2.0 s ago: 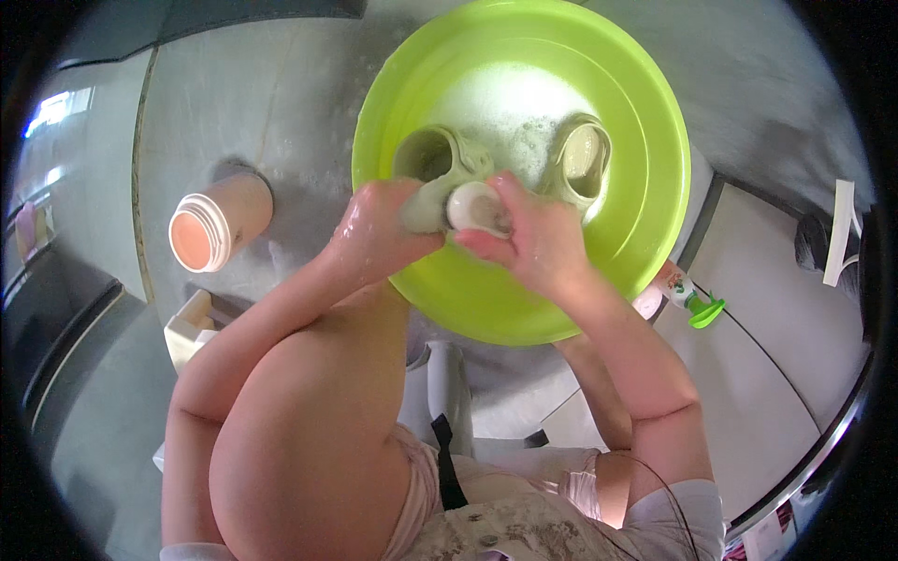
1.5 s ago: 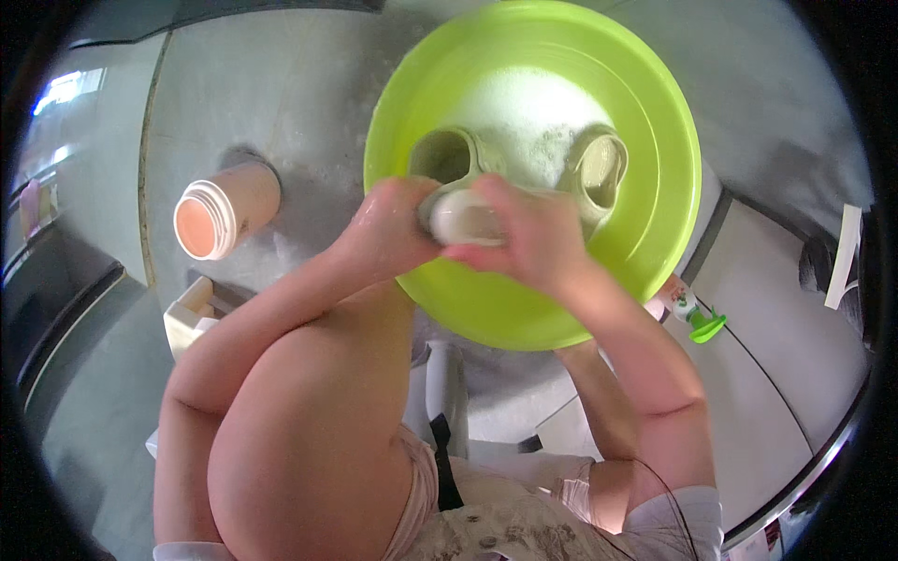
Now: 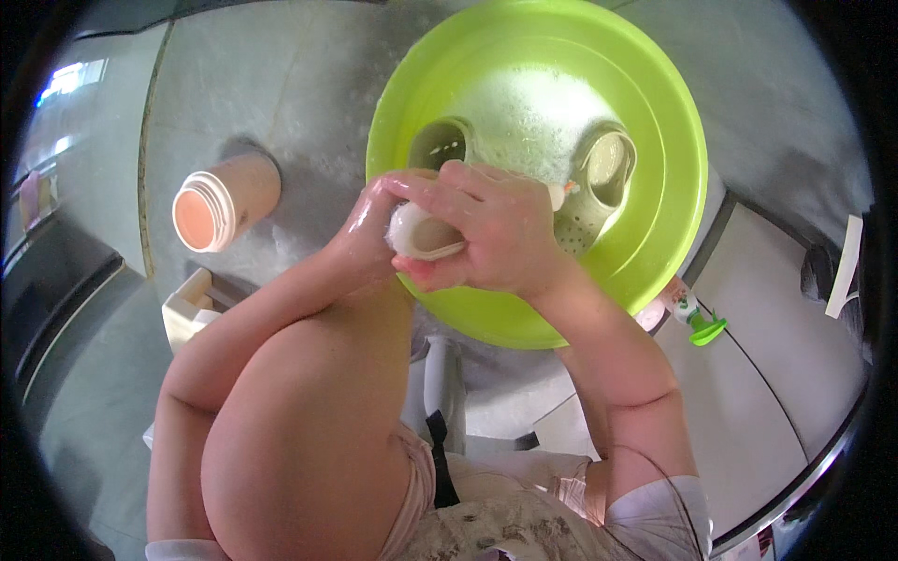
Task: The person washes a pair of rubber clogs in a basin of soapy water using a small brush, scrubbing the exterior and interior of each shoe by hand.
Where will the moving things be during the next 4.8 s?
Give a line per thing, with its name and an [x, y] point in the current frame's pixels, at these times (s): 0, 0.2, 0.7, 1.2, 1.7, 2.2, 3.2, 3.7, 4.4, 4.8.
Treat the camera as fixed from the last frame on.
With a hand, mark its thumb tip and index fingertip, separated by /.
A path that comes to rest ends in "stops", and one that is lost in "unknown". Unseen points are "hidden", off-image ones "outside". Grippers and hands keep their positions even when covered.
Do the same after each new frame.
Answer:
pale green rubber clog: [446, 151] [446, 163] [459, 171] [470, 187] [441, 192] [459, 189] [449, 188] [455, 211] [460, 179] [445, 185]
small white scrub brush: [432, 231] [486, 204] [529, 147] [529, 147] [477, 184] [529, 132] [464, 197] [483, 191] [521, 144] [478, 175]
left hand: [448, 237]/[448, 198] [459, 235]/[449, 200] [451, 232]/[445, 201] [455, 251]/[452, 207] [438, 258]/[435, 229] [427, 257]/[431, 230] [429, 270]/[437, 246] [429, 278]/[441, 257] [440, 240]/[434, 201] [430, 239]/[426, 208]
right hand: [431, 241]/[425, 174] [452, 233]/[468, 166] [504, 155]/[526, 133] [522, 147]/[519, 136] [466, 202]/[487, 193] [524, 119]/[542, 137] [458, 204]/[488, 195] [484, 191]/[515, 175] [514, 147]/[512, 150] [488, 175]/[491, 179]

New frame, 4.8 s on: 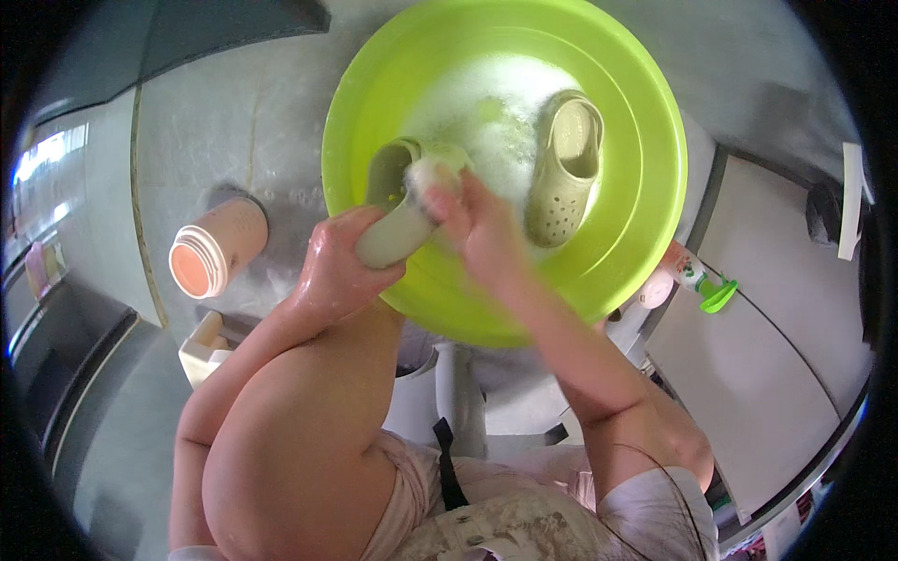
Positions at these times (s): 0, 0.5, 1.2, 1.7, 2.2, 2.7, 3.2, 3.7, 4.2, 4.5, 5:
pale green rubber clog: [404, 199] [418, 203] [409, 202] [408, 199] [412, 182] [411, 186] [613, 133] [669, 167] [511, 88] [408, 101] [483, 109]
pale green rubber clog: [564, 171] [564, 171] [564, 171] [564, 171] [564, 171] [564, 171] [564, 171] [564, 171] [564, 171] [564, 171] [599, 132]
small white scrub brush: [435, 182] [452, 161] [454, 162] [452, 145] [430, 209] [429, 215] [730, 173] [742, 224] [575, 162] [621, 135] [645, 144]
left hand: [399, 255]/[391, 225] [395, 268]/[392, 238] [390, 268]/[377, 245] [390, 263]/[376, 239] [396, 249]/[386, 218] [392, 248]/[378, 220] [493, 243]/[513, 237] [544, 230]/[552, 138] [399, 86]/[398, 38] [344, 50]/[339, 22] [385, 26]/[403, 17]
right hand: [439, 182]/[454, 182] [443, 165]/[459, 180] [455, 159]/[481, 168] [444, 164]/[453, 175] [421, 231]/[437, 230] [405, 257]/[433, 251] [710, 140]/[676, 140] [730, 172]/[715, 161] [575, 191]/[579, 170] [608, 174]/[609, 156] [615, 173]/[626, 163]

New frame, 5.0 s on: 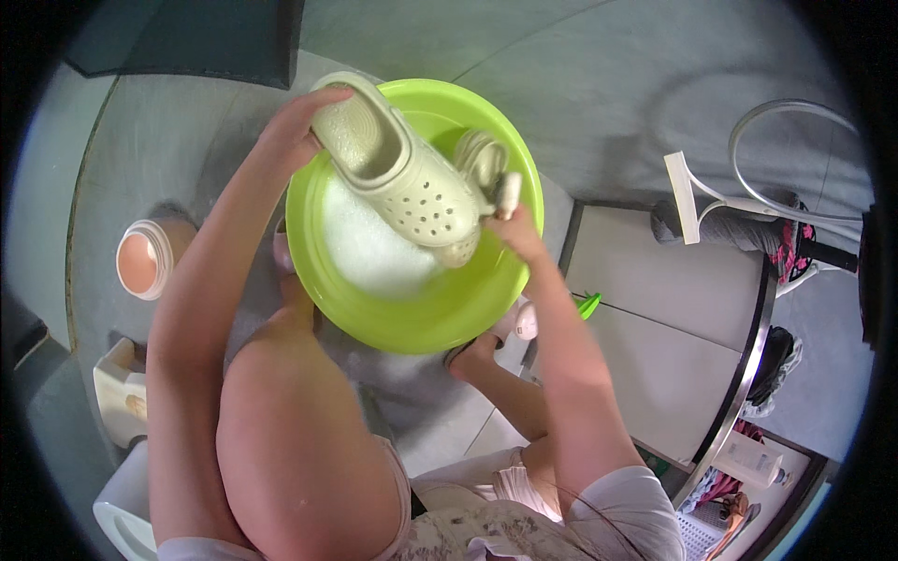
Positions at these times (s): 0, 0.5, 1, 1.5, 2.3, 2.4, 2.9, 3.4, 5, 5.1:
pale green rubber clog: [397, 165] [425, 201] [422, 204] [369, 189] [359, 161] [353, 160] [355, 164] [354, 177] [356, 185] [358, 184]
pale green rubber clog: [474, 182] [499, 197] [462, 169] [450, 202] stops
small white scrub brush: [507, 196] [548, 154] [479, 174] [434, 228] [399, 156] [386, 153] [363, 166] [402, 210] [412, 195] [414, 199]
left hand: [348, 95]/[357, 92] [405, 120]/[406, 123] [380, 153]/[378, 160] [345, 188]/[346, 185] [371, 182]/[353, 147] [368, 182]/[354, 143] [353, 183]/[340, 151] [351, 184]/[342, 169] [326, 157]/[339, 174] [328, 155]/[343, 171]
right hand: [484, 220]/[492, 212] [533, 196]/[534, 181] [481, 203]/[485, 192] [409, 234]/[414, 245] [388, 166]/[374, 188] [384, 164]/[369, 180] [363, 165]/[355, 206] [388, 218]/[399, 231] [403, 193]/[427, 185] [402, 198]/[425, 190]

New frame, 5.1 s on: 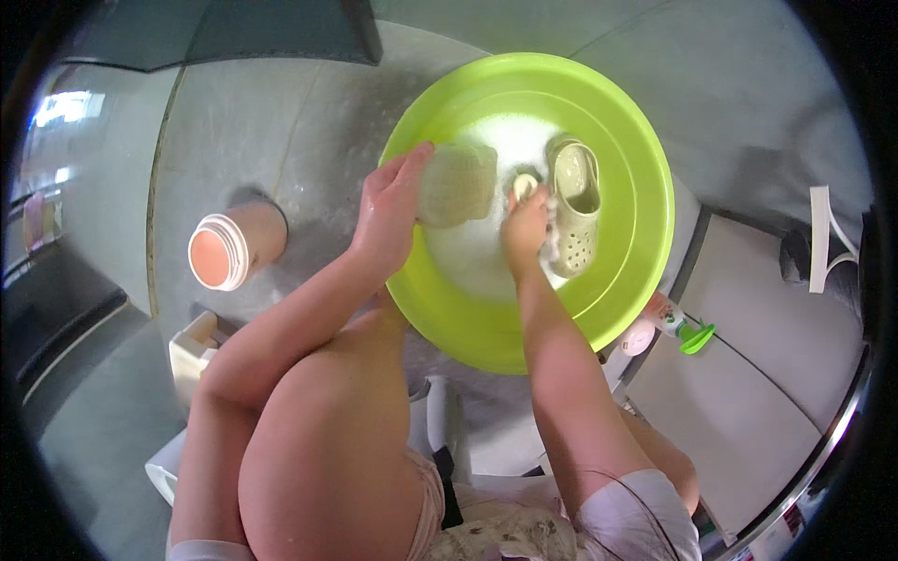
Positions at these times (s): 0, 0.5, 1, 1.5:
pale green rubber clog: [455, 182] [466, 175] [470, 167] [452, 181]
small white scrub brush: [525, 191] [473, 215] [451, 178] [442, 216]
left hand: [416, 149]/[436, 166] [441, 143]/[452, 154] [436, 145]/[444, 143] [414, 142]/[429, 145]
right hand: [512, 189]/[537, 181] [456, 219]/[483, 194] [430, 205]/[468, 169] [411, 231]/[450, 184]

